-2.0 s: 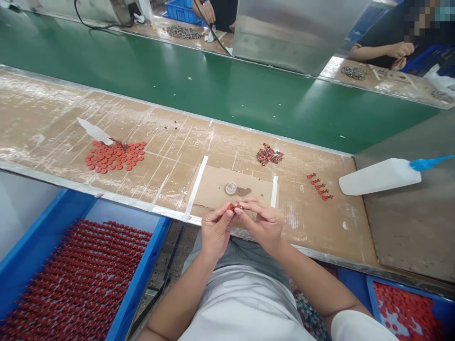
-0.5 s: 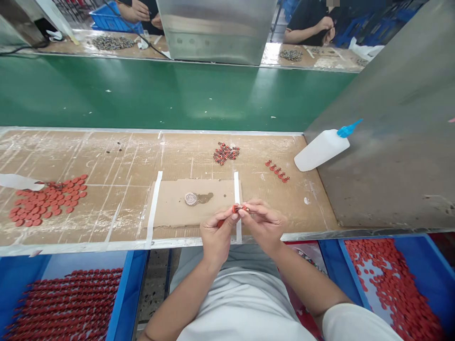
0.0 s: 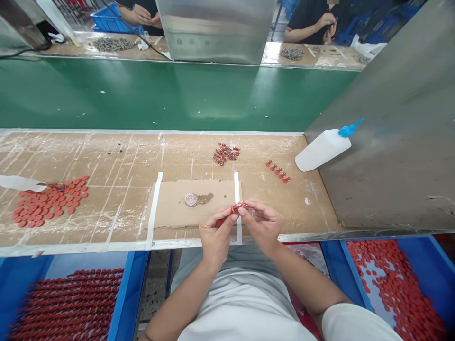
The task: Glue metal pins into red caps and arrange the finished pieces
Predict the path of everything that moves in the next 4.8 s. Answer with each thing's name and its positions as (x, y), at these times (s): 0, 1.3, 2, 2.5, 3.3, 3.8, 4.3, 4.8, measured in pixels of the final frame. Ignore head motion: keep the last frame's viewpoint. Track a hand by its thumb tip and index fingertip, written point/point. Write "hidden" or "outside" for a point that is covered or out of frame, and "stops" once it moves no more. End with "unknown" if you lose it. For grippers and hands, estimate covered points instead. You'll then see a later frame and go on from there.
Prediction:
red cap with metal pin: (237, 207) (238, 211) (290, 189) (291, 184) stops
red round cap: hidden hidden (222, 225) (221, 224) (226, 220) (223, 222) (204, 217) (196, 223)
left hand: (237, 217)/(231, 211) (233, 219)/(229, 213) (217, 210)/(231, 206) (214, 210)/(229, 205) (213, 210)/(230, 202) (222, 226)/(222, 217) (200, 219)/(201, 213) (193, 226)/(194, 219)
right hand: (241, 213)/(244, 204) (238, 216)/(240, 201) (292, 189)/(299, 182) (293, 186)/(297, 179) (231, 224)/(229, 214) (227, 224)/(229, 211) (239, 166)/(240, 162) (236, 149)/(237, 151)

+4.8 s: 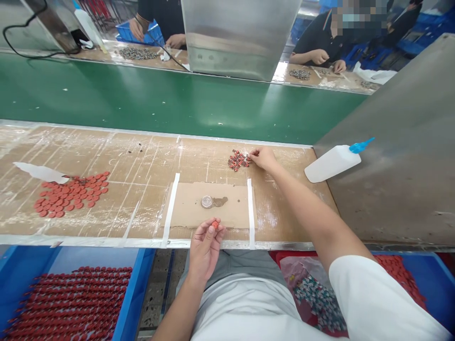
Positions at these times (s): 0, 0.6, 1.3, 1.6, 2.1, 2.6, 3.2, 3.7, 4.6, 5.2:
red round cap: (215, 224) (212, 226) (205, 225) (201, 223) (197, 220) (196, 221) (194, 221) (197, 219) (201, 222) (203, 222)
metal pin with red end: (247, 156) (247, 154) (240, 186) (241, 189) (212, 195) (205, 200) (204, 199) (212, 204) (206, 220) (207, 220)
left hand: (212, 227)/(212, 220) (210, 230)/(210, 223) (201, 229)/(202, 222) (198, 227)/(197, 220) (195, 225)/(194, 217) (194, 226)/(193, 218) (192, 226)/(192, 219) (194, 224)/(196, 216) (197, 225)/(201, 218) (199, 226)/(202, 220)
right hand: (249, 156)/(250, 158) (249, 157)/(250, 156) (242, 190)/(240, 188) (244, 193)/(241, 191) (214, 197)/(213, 192) (209, 204)/(204, 200) (208, 205)/(203, 201) (214, 209)/(215, 202) (212, 227)/(206, 220) (213, 227)/(208, 221)

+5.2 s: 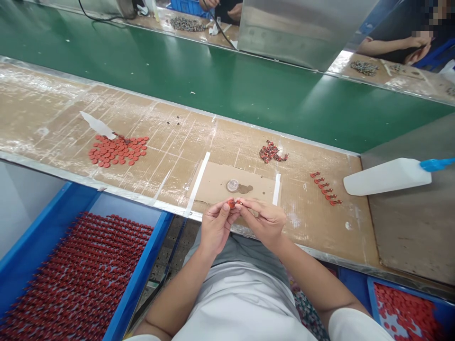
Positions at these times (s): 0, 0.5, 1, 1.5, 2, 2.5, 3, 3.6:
red round cap: (231, 203) (231, 203) (235, 205) (243, 206) (249, 205) (259, 209) (266, 214) (267, 212)
metal pin with red end: (237, 202) (237, 202) (241, 204) (250, 204) (255, 204) (266, 209) (274, 212) (274, 210)
left hand: (227, 205)/(230, 200) (228, 205)/(231, 200) (233, 209)/(234, 202) (243, 210)/(241, 205) (250, 213)/(247, 205) (262, 218)/(259, 213) (268, 223)/(266, 217) (269, 222)/(264, 215)
right hand: (241, 210)/(240, 202) (240, 209)/(239, 202) (243, 212)/(243, 205) (251, 212)/(253, 205) (255, 213)/(261, 207) (265, 217)/(270, 211) (272, 219)/(278, 214) (272, 217)/(280, 210)

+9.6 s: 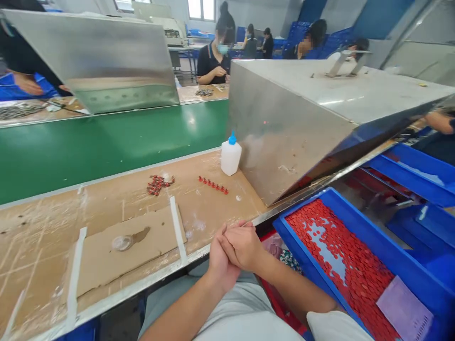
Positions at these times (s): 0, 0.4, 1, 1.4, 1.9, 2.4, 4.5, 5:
handful of red caps: (279, 187) (244, 205) (166, 243) (160, 250) (152, 261) hidden hidden hidden
red round cap: hidden hidden (182, 220) (176, 232) (151, 241) (132, 260) hidden hidden
metal pin with red end: hidden hidden hidden hidden hidden (170, 184) (174, 204) (172, 203)
left hand: (227, 222)/(243, 220) (180, 225)/(187, 222) (167, 232)/(170, 222) (173, 235)/(179, 225) (150, 245)/(151, 236) (129, 266)/(129, 258) unknown
right hand: (224, 242)/(226, 250) (179, 236)/(184, 236) (185, 217)/(179, 219) (174, 228)/(185, 238) (174, 188)/(177, 184) (174, 183)/(173, 183) (164, 212)/(165, 206) (166, 211)/(167, 204)

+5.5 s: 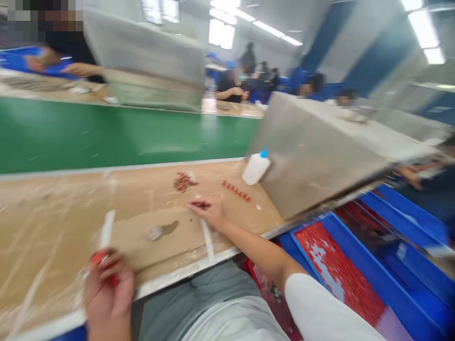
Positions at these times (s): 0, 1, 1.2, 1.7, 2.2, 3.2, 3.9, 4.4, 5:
handful of red caps: hidden (106, 283) (106, 283) (111, 279) (140, 280) (154, 276) (154, 277) hidden hidden
red round cap: hidden (101, 255) (100, 255) (106, 253) (140, 249) (154, 244) (155, 244) (154, 244) (158, 242)
metal pin with red end: (199, 205) (146, 233) (147, 233) (150, 223) (160, 220) (159, 235) (159, 239) (160, 238) (162, 236)
right hand: (189, 208)/(189, 204) (150, 234)/(145, 231) (149, 234)/(145, 232) (152, 224)/(154, 217) (161, 220)/(162, 218) (163, 243)/(161, 235) (163, 246)/(160, 238) (163, 244)/(161, 237) (164, 241)/(161, 236)

